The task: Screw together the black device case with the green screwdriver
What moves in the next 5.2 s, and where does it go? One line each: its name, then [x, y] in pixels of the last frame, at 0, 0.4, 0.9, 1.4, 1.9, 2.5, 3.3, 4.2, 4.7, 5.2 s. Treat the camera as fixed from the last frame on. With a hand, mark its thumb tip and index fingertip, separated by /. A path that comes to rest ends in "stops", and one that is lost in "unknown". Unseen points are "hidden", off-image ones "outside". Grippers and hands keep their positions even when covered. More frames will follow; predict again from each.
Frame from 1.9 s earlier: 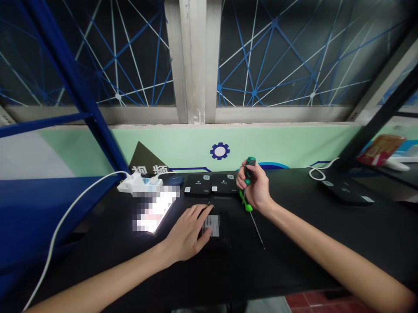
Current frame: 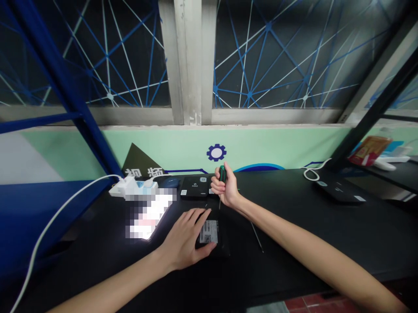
dark green screwdriver: [221, 184] [221, 187] [221, 192] [219, 194] [220, 194] [220, 193] [242, 205] [229, 203] stops
left hand: [214, 243]/[214, 212] [217, 259]/[213, 212] [215, 266]/[213, 211] [214, 257]/[213, 213] [213, 246]/[214, 214] [210, 237]/[214, 212] [204, 222]/[208, 210] [192, 211]/[197, 211] [187, 212]/[192, 212] [185, 212]/[186, 209]
right hand: [225, 161]/[221, 177] [221, 163]/[220, 175] [221, 168]/[220, 178] [218, 169]/[217, 180] [219, 169]/[218, 180] [220, 168]/[219, 180] [227, 189]/[230, 194] [226, 201]/[228, 202] [218, 231]/[214, 214] [215, 263]/[200, 219]

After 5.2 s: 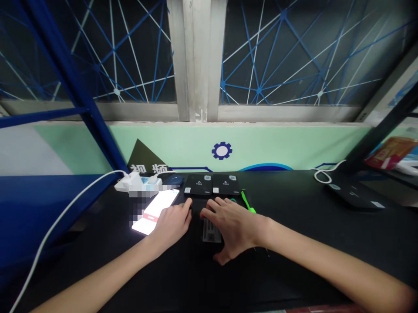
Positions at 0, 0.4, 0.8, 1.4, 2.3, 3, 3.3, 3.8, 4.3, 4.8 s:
black case cover with white label: [214, 234] [214, 232] [212, 232] [219, 211] [213, 188] stops
left hand: [188, 210]/[189, 206] [188, 210]/[190, 205] [190, 211]/[191, 207] [189, 211]/[190, 206] [189, 211]/[190, 210] [190, 211]/[188, 217] [191, 212]/[187, 220] stops
right hand: [218, 264]/[204, 218] [218, 264]/[201, 216] [219, 269]/[198, 216] [226, 244]/[206, 204] [219, 202]/[211, 184] [225, 210]/[221, 209] [225, 226]/[222, 230] [227, 227]/[222, 230] [231, 227]/[225, 232] [233, 224]/[226, 227]

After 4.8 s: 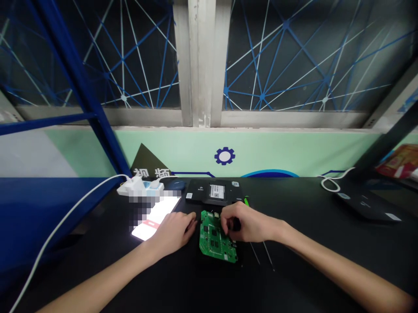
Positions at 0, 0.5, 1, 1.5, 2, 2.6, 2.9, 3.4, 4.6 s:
green circuit board: [217, 237] [227, 223] [251, 198] [257, 195] [239, 211] [221, 234] [218, 237] [216, 242] [216, 242]
left hand: [195, 222]/[190, 229] [194, 221]/[187, 230] [194, 221]/[187, 230] [194, 221]/[187, 230] [194, 221]/[187, 231] [196, 222]/[188, 231] [195, 219]/[190, 228] [195, 226]/[191, 235] [197, 226]/[191, 239]
right hand: [235, 234]/[229, 237] [235, 227]/[241, 226] [249, 208]/[256, 204] [253, 206]/[255, 198] [241, 218]/[250, 219] [232, 232]/[237, 239] [230, 234]/[234, 242] [230, 238]/[231, 246] [237, 239]/[231, 243]

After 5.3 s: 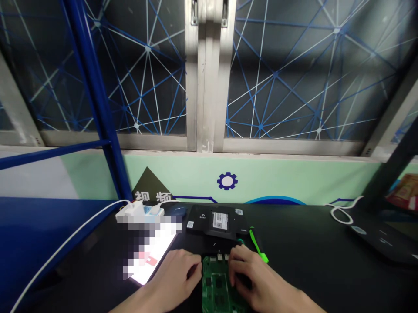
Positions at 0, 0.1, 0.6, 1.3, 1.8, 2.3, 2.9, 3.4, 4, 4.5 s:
black case cover with white label: [219, 223] [219, 223] [219, 223] [219, 223] [217, 223] [229, 237] [227, 277] [226, 280] [224, 277] [223, 277]
right hand: [243, 283]/[237, 289] [242, 279]/[236, 287] [242, 277]/[232, 280] [224, 250]/[221, 212] [223, 242]/[217, 211] [234, 261]/[229, 222] outside/[226, 261] outside/[224, 266] outside/[224, 266] outside/[220, 261]

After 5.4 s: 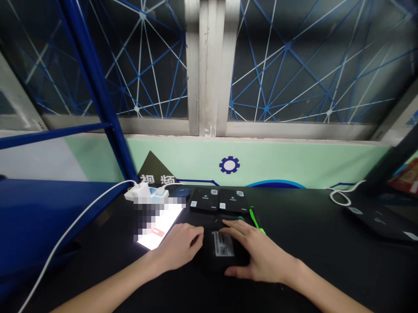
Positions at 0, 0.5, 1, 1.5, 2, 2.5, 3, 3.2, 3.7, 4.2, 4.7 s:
left hand: [200, 235]/[194, 246] [199, 232]/[192, 244] [197, 233]/[191, 244] [193, 230]/[189, 241] [194, 231]/[190, 240] [193, 229]/[189, 240] [193, 230]/[189, 240] [194, 230]/[190, 240] [194, 230]/[190, 240] [195, 230]/[189, 241] [198, 230]/[190, 241]
right hand: [229, 278]/[221, 231] [233, 271]/[224, 232] [221, 220]/[240, 236] [209, 223]/[229, 235] [206, 230]/[226, 241] [218, 236]/[230, 246] [213, 235]/[223, 247] [212, 237]/[222, 247] [213, 236]/[222, 246] [236, 261]/[223, 217] [227, 269]/[217, 227]

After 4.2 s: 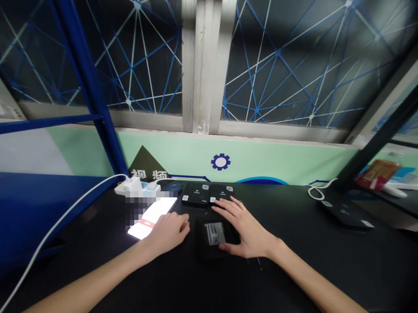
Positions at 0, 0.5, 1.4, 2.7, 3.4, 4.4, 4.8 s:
lime green and black screwdriver: [246, 223] [246, 223] [246, 223] [246, 223] [246, 224] [242, 198] [235, 204]
right hand: [222, 248]/[212, 209] [214, 255]/[206, 219] [223, 268]/[215, 213] [218, 239]/[215, 218] [242, 206]/[242, 200] [251, 195]/[251, 187] [244, 198]/[245, 194]

